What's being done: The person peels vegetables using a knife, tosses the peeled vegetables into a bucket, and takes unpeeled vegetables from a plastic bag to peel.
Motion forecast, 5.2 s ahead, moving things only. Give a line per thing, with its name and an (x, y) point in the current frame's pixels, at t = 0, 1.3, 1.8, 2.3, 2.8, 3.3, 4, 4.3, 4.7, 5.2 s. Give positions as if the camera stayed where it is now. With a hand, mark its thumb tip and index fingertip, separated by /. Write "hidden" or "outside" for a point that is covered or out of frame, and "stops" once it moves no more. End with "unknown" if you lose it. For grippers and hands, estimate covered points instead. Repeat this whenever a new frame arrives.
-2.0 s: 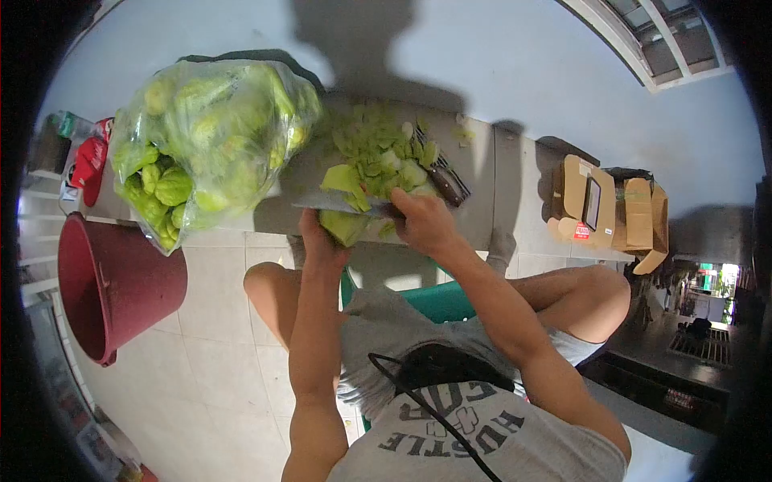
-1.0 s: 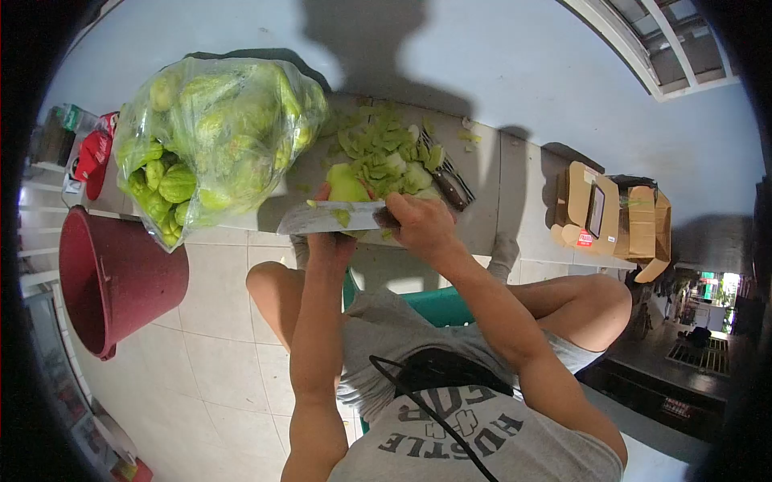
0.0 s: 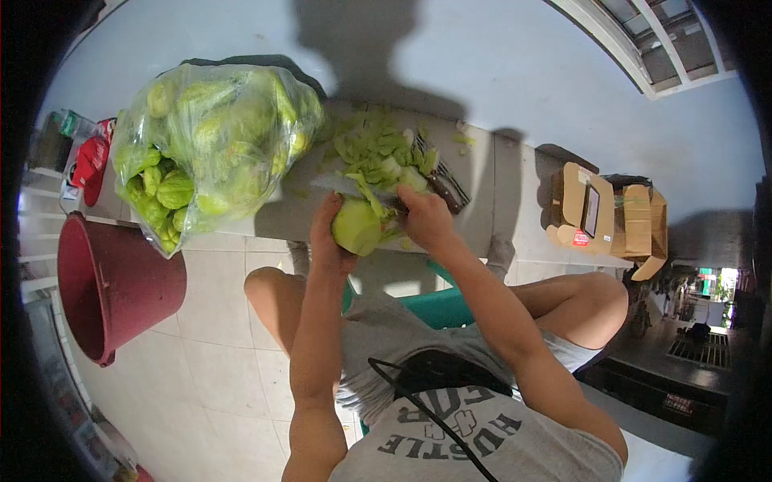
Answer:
large knife with brown wooden handle: (368, 193) (349, 225) (376, 188) (360, 209) (352, 218) (365, 203) (362, 203) (345, 236) (355, 223) (355, 226)
pale green chayote: (357, 224) (343, 207) (347, 218) (336, 210) (336, 209) (340, 225) (335, 213) stops
left hand: (329, 197)/(353, 186) (313, 197)/(342, 184) (321, 200)/(350, 185) (307, 191)/(336, 180) (310, 195)/(335, 184) (311, 197)/(339, 186) (310, 196)/(333, 184) (312, 194)/(335, 189) (308, 196)/(329, 187) (315, 195)/(336, 185)
right hand: (402, 210)/(404, 198) (387, 227)/(394, 219) (404, 205)/(407, 196) (399, 215)/(406, 208) (393, 225)/(399, 216) (402, 219)/(403, 205) (401, 221)/(402, 207) (384, 229)/(389, 223) (388, 227)/(397, 218) (388, 227)/(397, 218)

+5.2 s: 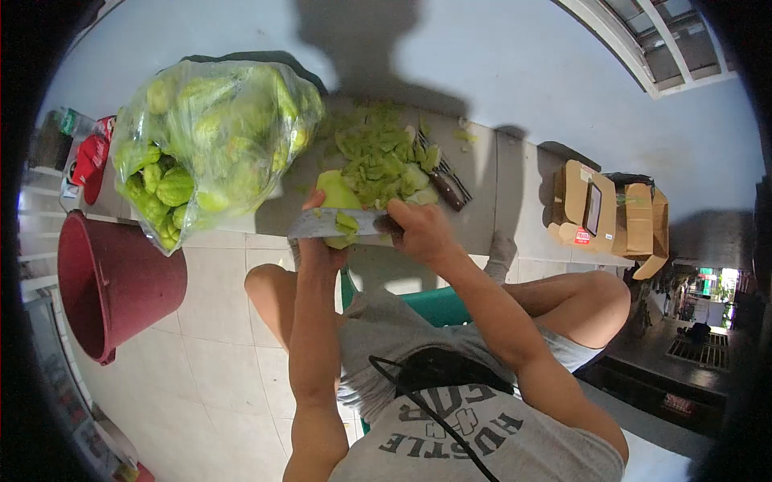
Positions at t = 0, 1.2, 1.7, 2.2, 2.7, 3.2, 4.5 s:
large knife with brown wooden handle: (356, 223) (369, 200) (361, 196) (342, 232) (354, 223) (363, 209) (393, 179)
pale green chayote: (338, 205) (342, 224) (325, 203) (333, 204) (335, 202) (333, 210) (347, 205)
right hand: (390, 224)/(398, 215) (397, 209)/(397, 197) (399, 214)/(406, 206) (382, 228)/(387, 222) (392, 226)/(398, 217) (403, 224)/(403, 210) (409, 197)/(414, 189)

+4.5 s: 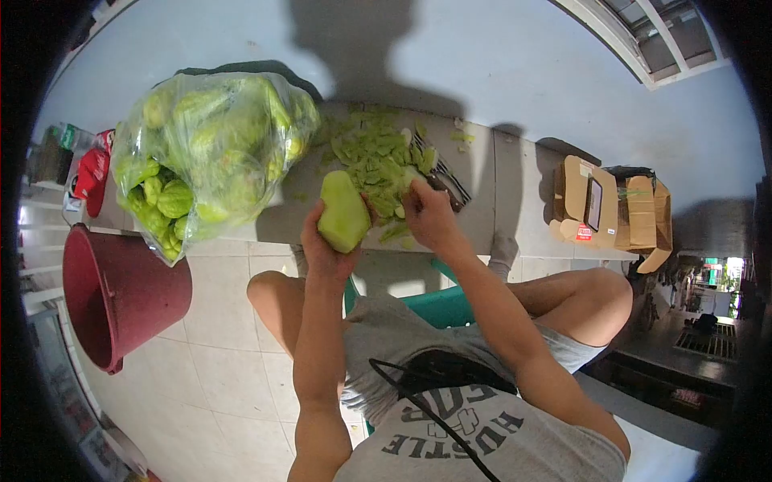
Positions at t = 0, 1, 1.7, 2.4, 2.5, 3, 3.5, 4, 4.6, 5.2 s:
large knife with brown wooden handle: (388, 183) (350, 223) (362, 210) (375, 182) (377, 175) (350, 229) (354, 218) (369, 203) (398, 178) (345, 238)
left hand: (317, 200)/(343, 185) (307, 206)/(321, 192) (309, 205)/(332, 188) (331, 212)/(353, 191) (330, 213)/(356, 190) (311, 203)/(331, 189) (301, 209)/(323, 190) (314, 211)/(336, 194) (312, 201)/(340, 184) (311, 200)/(333, 191)
right hand: (405, 201)/(410, 193) (389, 226)/(393, 219) (399, 219)/(398, 205) (407, 198)/(410, 190) (408, 195)/(414, 190) (389, 225)/(395, 215) (395, 224)/(399, 214) (397, 214)/(400, 201) (409, 191)/(413, 185) (384, 229)/(387, 220)

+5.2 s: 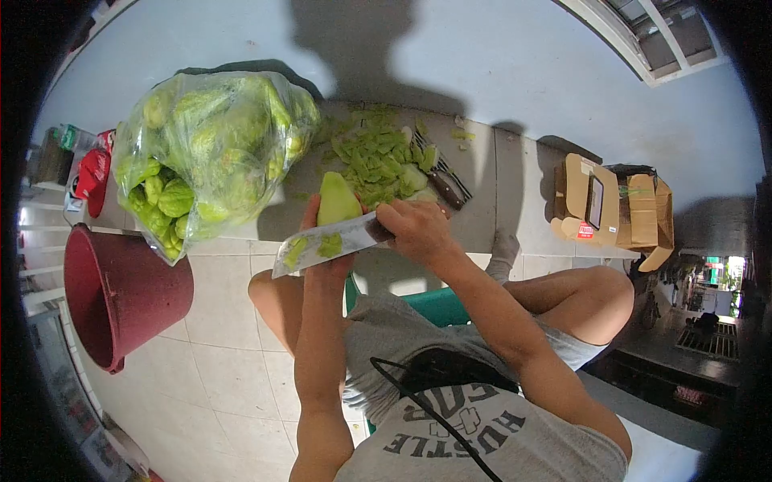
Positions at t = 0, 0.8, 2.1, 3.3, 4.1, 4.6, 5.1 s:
large knife with brown wooden handle: (345, 236) (357, 212) (346, 235) (393, 165) (350, 199) (340, 196) (347, 194)
pale green chayote: (338, 205) (339, 218) (338, 202) (346, 213) (327, 206) (319, 209) (332, 213)
left hand: (311, 198)/(333, 189) (308, 209)/(331, 194) (311, 198)/(343, 182) (313, 200)/(359, 186) (301, 194)/(314, 187) (295, 202)/(306, 188) (305, 195)/(319, 190)
right hand: (384, 227)/(387, 218) (399, 217)/(399, 204) (386, 226)/(388, 219) (413, 192)/(419, 183) (374, 239)/(380, 234) (356, 237)/(363, 235) (366, 242)/(371, 235)

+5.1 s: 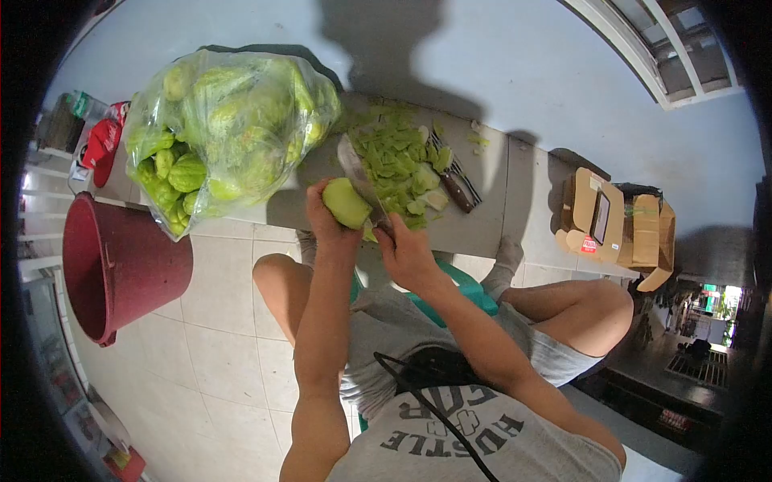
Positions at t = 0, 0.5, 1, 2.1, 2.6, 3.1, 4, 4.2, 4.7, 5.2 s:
large knife with brown wooden handle: (364, 184) (374, 171) (392, 165) (365, 195) (363, 188) (420, 138) (434, 124) (411, 169) (401, 195) (397, 171)
pale green chayote: (346, 202) (365, 206) (387, 198) (388, 196) (389, 179) (375, 159) (394, 180) (369, 171) (351, 168) (374, 178)
left hand: (321, 181)/(336, 178) (327, 188)/(349, 181) (384, 201)/(381, 182) (375, 192)/(381, 166) (356, 164)/(380, 150) (352, 146)/(366, 137) (372, 171)/(399, 163) (346, 156)/(375, 145) (328, 147)/(356, 136) (351, 160)/(377, 150)
right hand: (379, 234)/(385, 227) (396, 228)/(402, 216) (392, 232)/(397, 222) (382, 239)/(388, 224) (377, 229)/(385, 221) (403, 147)/(409, 154) (438, 165)/(440, 160) (424, 197)/(427, 202) (411, 219)/(415, 227) (398, 201)/(398, 212)

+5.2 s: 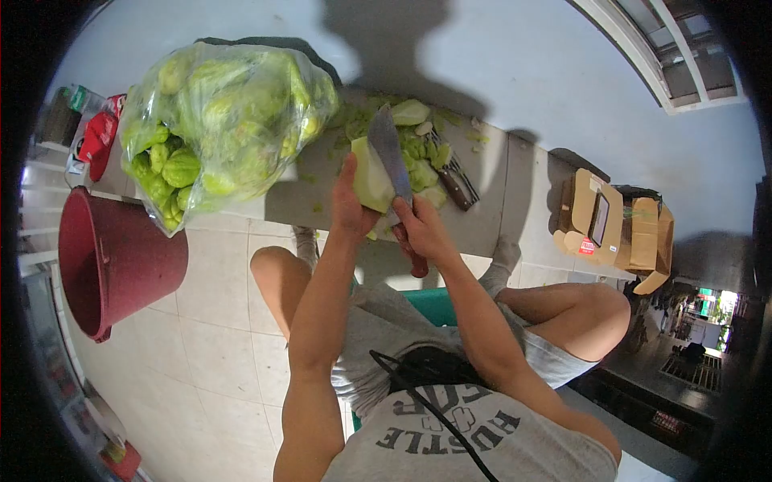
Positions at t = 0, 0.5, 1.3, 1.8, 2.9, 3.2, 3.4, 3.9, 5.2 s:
large knife with brown wooden handle: (394, 169) (350, 176) (331, 177) (342, 173) (391, 181) (382, 168) (379, 164) (433, 146) (454, 179)
pale green chayote: (370, 175) (328, 159) (329, 168) (329, 160) (347, 164) (355, 166) (359, 167) (340, 164) hidden
thin pale chayote slice: hidden hidden hidden hidden hidden hidden hidden (414, 153) (419, 172)
left hand: (347, 156)/(374, 146) (296, 156)/(325, 134) (299, 166)/(322, 147) (316, 157)/(331, 149) (314, 147)/(346, 130) (325, 150)/(357, 140) (329, 152)/(359, 144) (309, 149)/(342, 132) (111, 222)/(101, 205)
right hand: (395, 199)/(395, 210) (394, 226)/(397, 219) (370, 218)/(368, 205) (366, 208)/(365, 194) (395, 209)/(398, 216) (384, 203)/(387, 210) (374, 199)/(377, 208) (413, 175)/(427, 176) (440, 202)/(445, 204)

